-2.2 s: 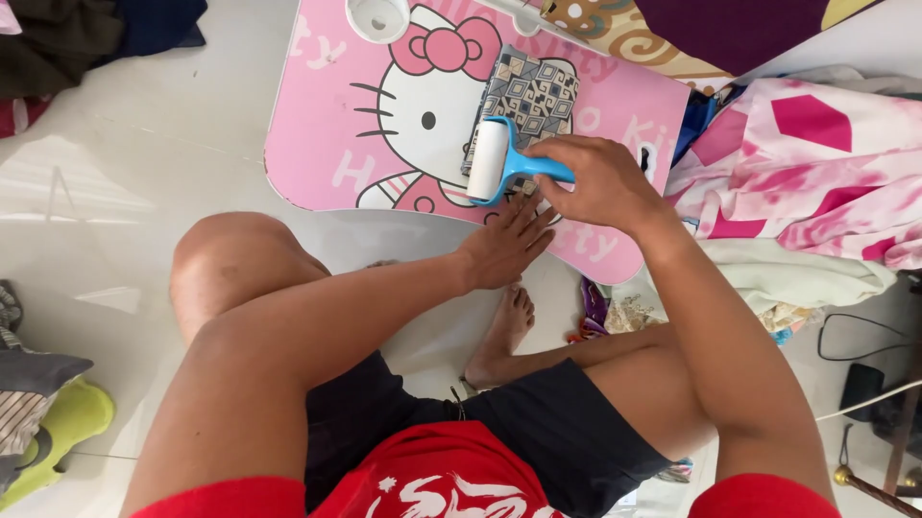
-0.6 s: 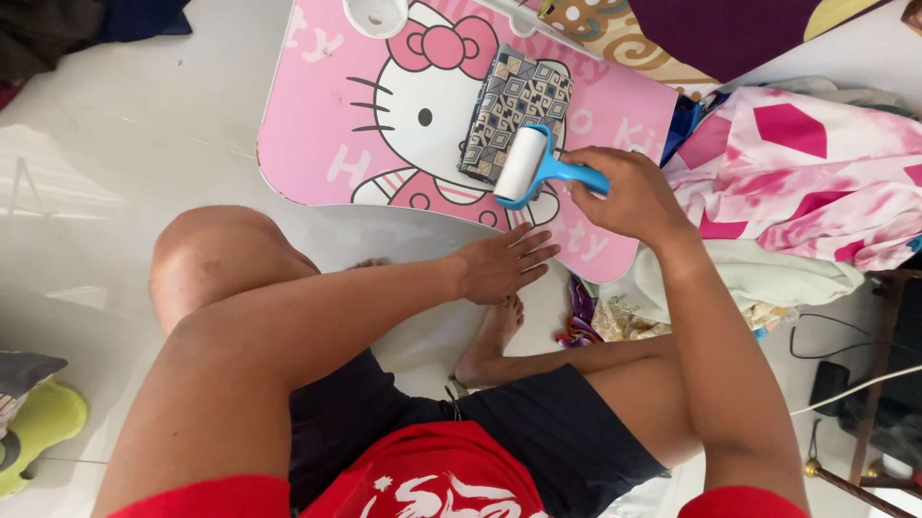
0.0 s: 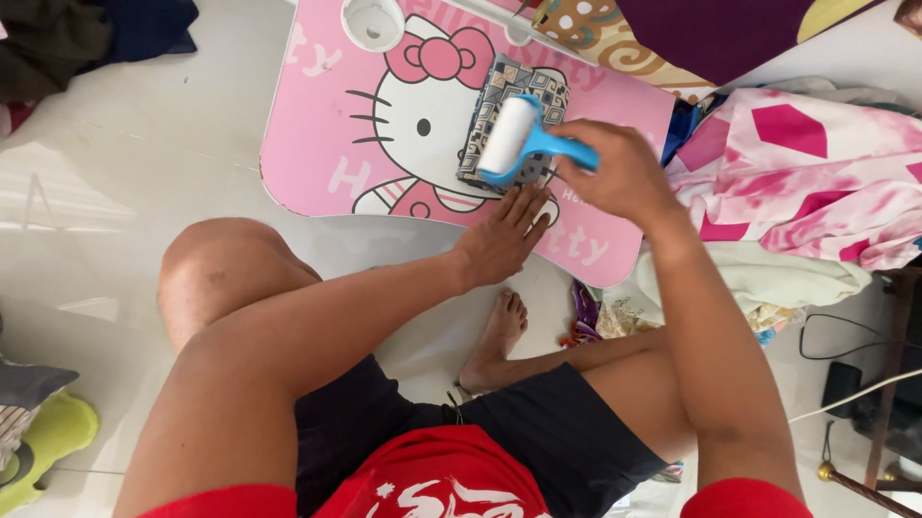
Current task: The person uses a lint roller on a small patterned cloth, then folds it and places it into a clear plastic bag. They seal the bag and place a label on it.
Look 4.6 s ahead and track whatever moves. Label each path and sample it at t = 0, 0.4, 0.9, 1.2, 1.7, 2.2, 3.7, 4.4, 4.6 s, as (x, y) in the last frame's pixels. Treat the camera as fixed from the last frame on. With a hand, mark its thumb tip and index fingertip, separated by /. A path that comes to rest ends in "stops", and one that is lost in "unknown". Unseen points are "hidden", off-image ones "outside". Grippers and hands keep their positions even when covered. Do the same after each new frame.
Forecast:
blue lint roller with white roll: (530, 141) (558, 130) (552, 102) (583, 119) (540, 78) (564, 179) (548, 107) (641, 95) (677, 90)
folded grey patterned cloth: (514, 124) (514, 124) (514, 124) (514, 124) (514, 124) (514, 124) (514, 124) (547, 151) (553, 188)
left hand: (519, 269)/(546, 218) (515, 269)/(541, 221) (519, 266)/(546, 215) (520, 267)/(546, 219) (518, 269)/(549, 237) (513, 289)/(547, 275) (513, 260)/(538, 214) (508, 271)/(541, 195) (507, 249)/(537, 231)
right hand: (560, 160)/(550, 133) (589, 152)/(581, 128) (580, 118)/(577, 92) (609, 132)/(605, 112) (565, 92)/(560, 68) (596, 201)/(583, 176) (574, 129)/(568, 105) (667, 121)/(671, 95) (702, 117)/(710, 93)

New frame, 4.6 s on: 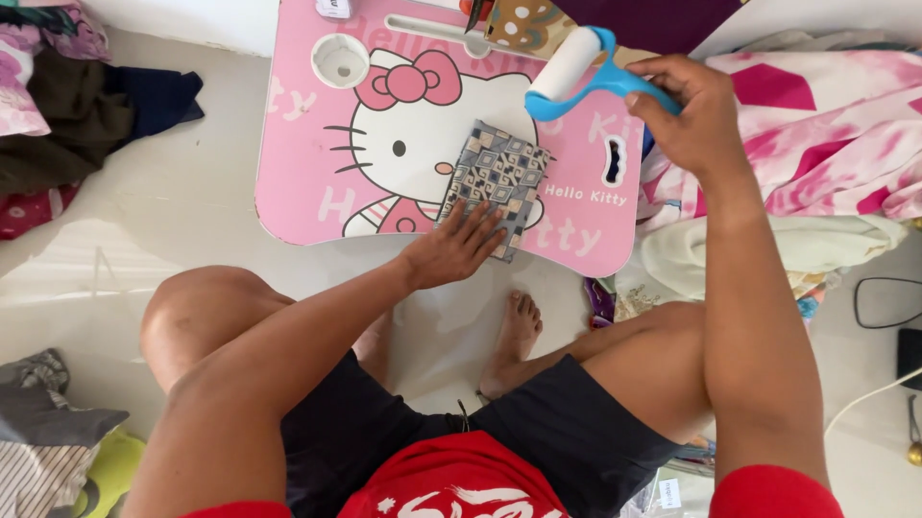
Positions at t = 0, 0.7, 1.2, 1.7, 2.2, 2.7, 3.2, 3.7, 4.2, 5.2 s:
blue lint roller with white roll: (596, 75) (653, 64) (630, 91) (536, 171) (566, 200) (532, 160) (461, 156) (450, 137) (484, 179) (520, 133)
folded grey patterned cloth: (497, 187) (552, 179) (485, 181) (478, 170) stops
left hand: (482, 252)/(506, 231) (529, 185)/(552, 137) (440, 169)/(427, 128) (435, 175)/(446, 130) (442, 179)/(448, 134) (513, 280)/(545, 233) (506, 288)/(536, 243) (511, 283)/(538, 242) (509, 290)/(541, 249) (475, 258)/(495, 218)
right hand: (627, 96)/(628, 72) (683, 84)/(683, 61) (661, 110)/(657, 85) (565, 184)/(556, 165) (592, 213)/(583, 200) (563, 176)/(549, 151) (488, 171)/(477, 153) (479, 156)/(468, 133) (510, 194)/(498, 173) (551, 147)/(542, 124)

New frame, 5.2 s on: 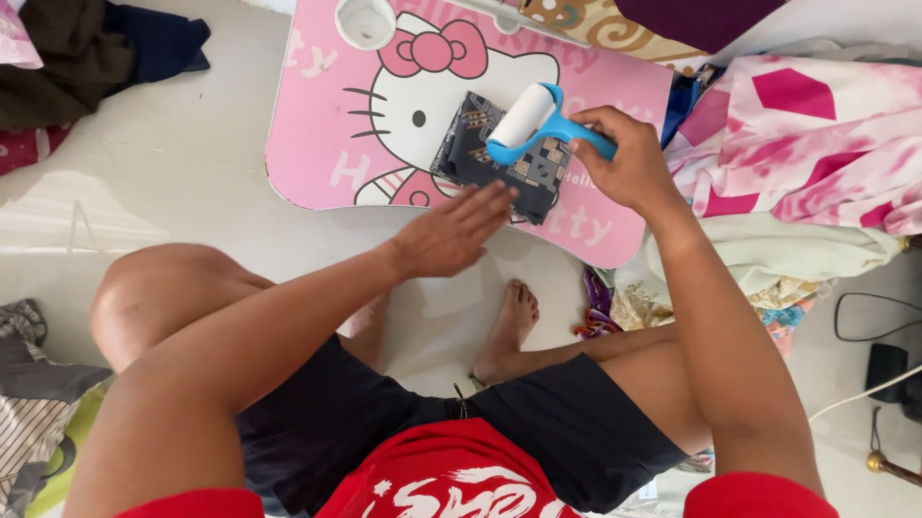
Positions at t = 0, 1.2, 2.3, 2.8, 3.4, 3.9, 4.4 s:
blue lint roller with white roll: (546, 125) (625, 157) (502, 96) (485, 157) (472, 146) stops
left hand: (485, 250)/(510, 211) (483, 244)/(507, 198) (520, 274)/(551, 230) (513, 276)/(548, 236) (511, 277)/(547, 237) (512, 280)/(547, 238) (515, 283)/(549, 238)
right hand: (576, 142)/(569, 118) (655, 176)/(648, 150) (527, 108)/(522, 89) (508, 170)/(498, 149) (492, 162)/(489, 143) stops

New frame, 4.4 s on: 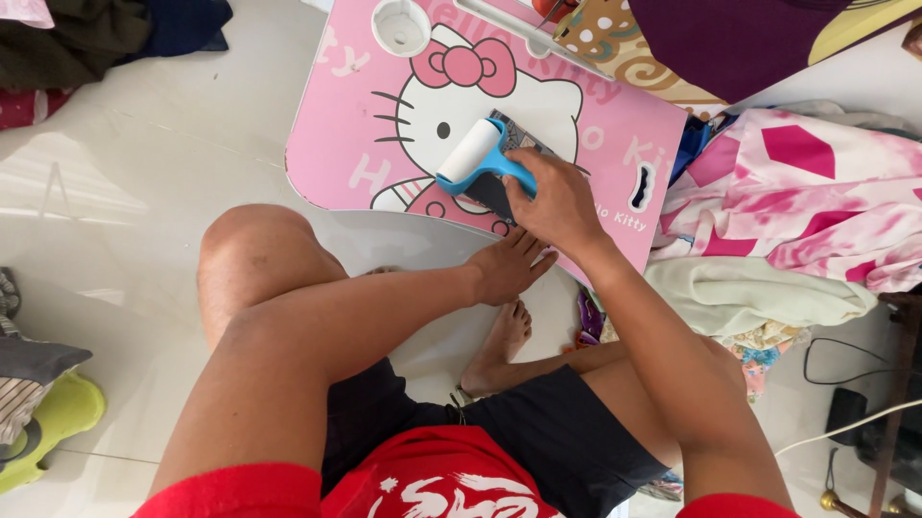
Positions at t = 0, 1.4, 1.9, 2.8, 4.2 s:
blue lint roller with white roll: (488, 160) (567, 176) (600, 215) (601, 222) (666, 44)
left hand: (515, 298)/(553, 257) (492, 234)/(491, 174) (491, 235)/(491, 175) (499, 217)/(489, 166) (522, 299)/(546, 244)
right hand: (510, 177)/(506, 157) (591, 199)/(589, 178) (632, 239)/(626, 219) (630, 238)/(623, 214) (704, 85)/(715, 51)

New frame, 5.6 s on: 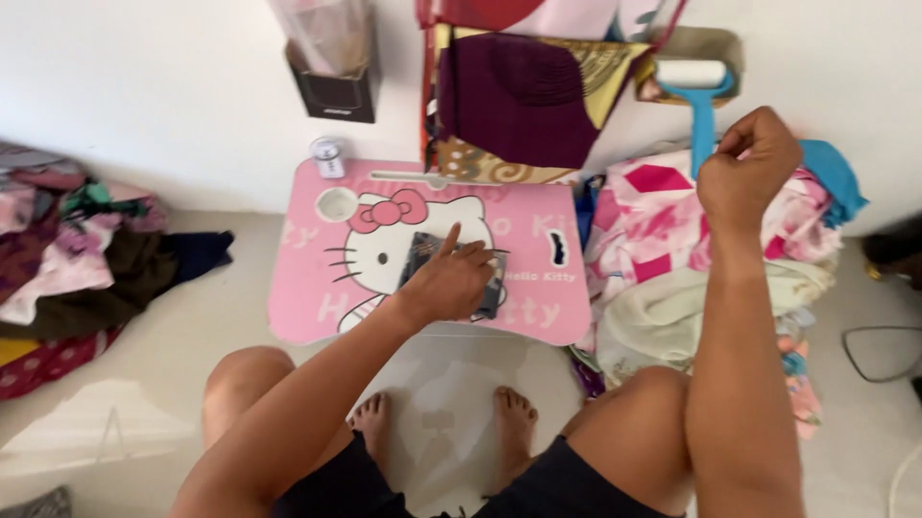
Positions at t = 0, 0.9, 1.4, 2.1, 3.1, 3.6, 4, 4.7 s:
blue lint roller with white roll: (697, 98) (671, 203) stops
folded grey patterned cloth: (449, 276) (459, 303) (459, 303) (459, 303) (459, 303) (463, 298) (475, 305) (480, 316)
clear plastic bag: hidden hidden hidden (468, 158) (394, 274) (394, 275) (396, 273) (386, 275)
left hand: (480, 284)/(485, 274) (331, 47)/(312, 29) unknown
right hand: (735, 164)/(728, 150) (539, 228)/(547, 246) (519, 238)/(536, 257) (522, 206)/(500, 192) (489, 303)/(491, 269) (487, 334)/(484, 280) (502, 361)/(483, 321) (520, 355)/(491, 333)

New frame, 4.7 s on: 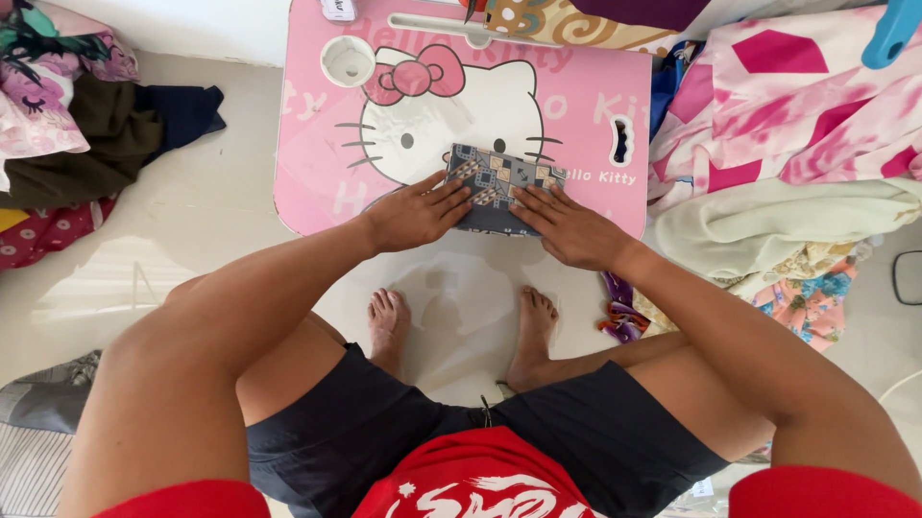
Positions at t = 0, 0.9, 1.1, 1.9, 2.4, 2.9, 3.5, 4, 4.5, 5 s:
folded grey patterned cloth: (501, 190) (504, 171) (501, 178) (502, 194) stops
small white printed label: hidden hidden hidden hidden hidden hidden hidden hidden (512, 137) (502, 171)
left hand: (447, 218)/(469, 204) (455, 135)/(458, 130) (455, 142)/(456, 138) (478, 213)/(482, 161) (420, 129)/(422, 107) (310, 6)/outside outside/(296, 9) outside/(312, 1) (487, 129)/(492, 122) (477, 172)/(482, 146)
right hand: (540, 236)/(510, 208) (548, 144)/(543, 131) (552, 152)/(548, 140) (515, 214)/(515, 155) (551, 172)/(545, 135) (570, 141)/(565, 113) (572, 142)/(563, 120) (572, 135)/(566, 116) (526, 134)/(526, 118) (512, 167)/(511, 159)

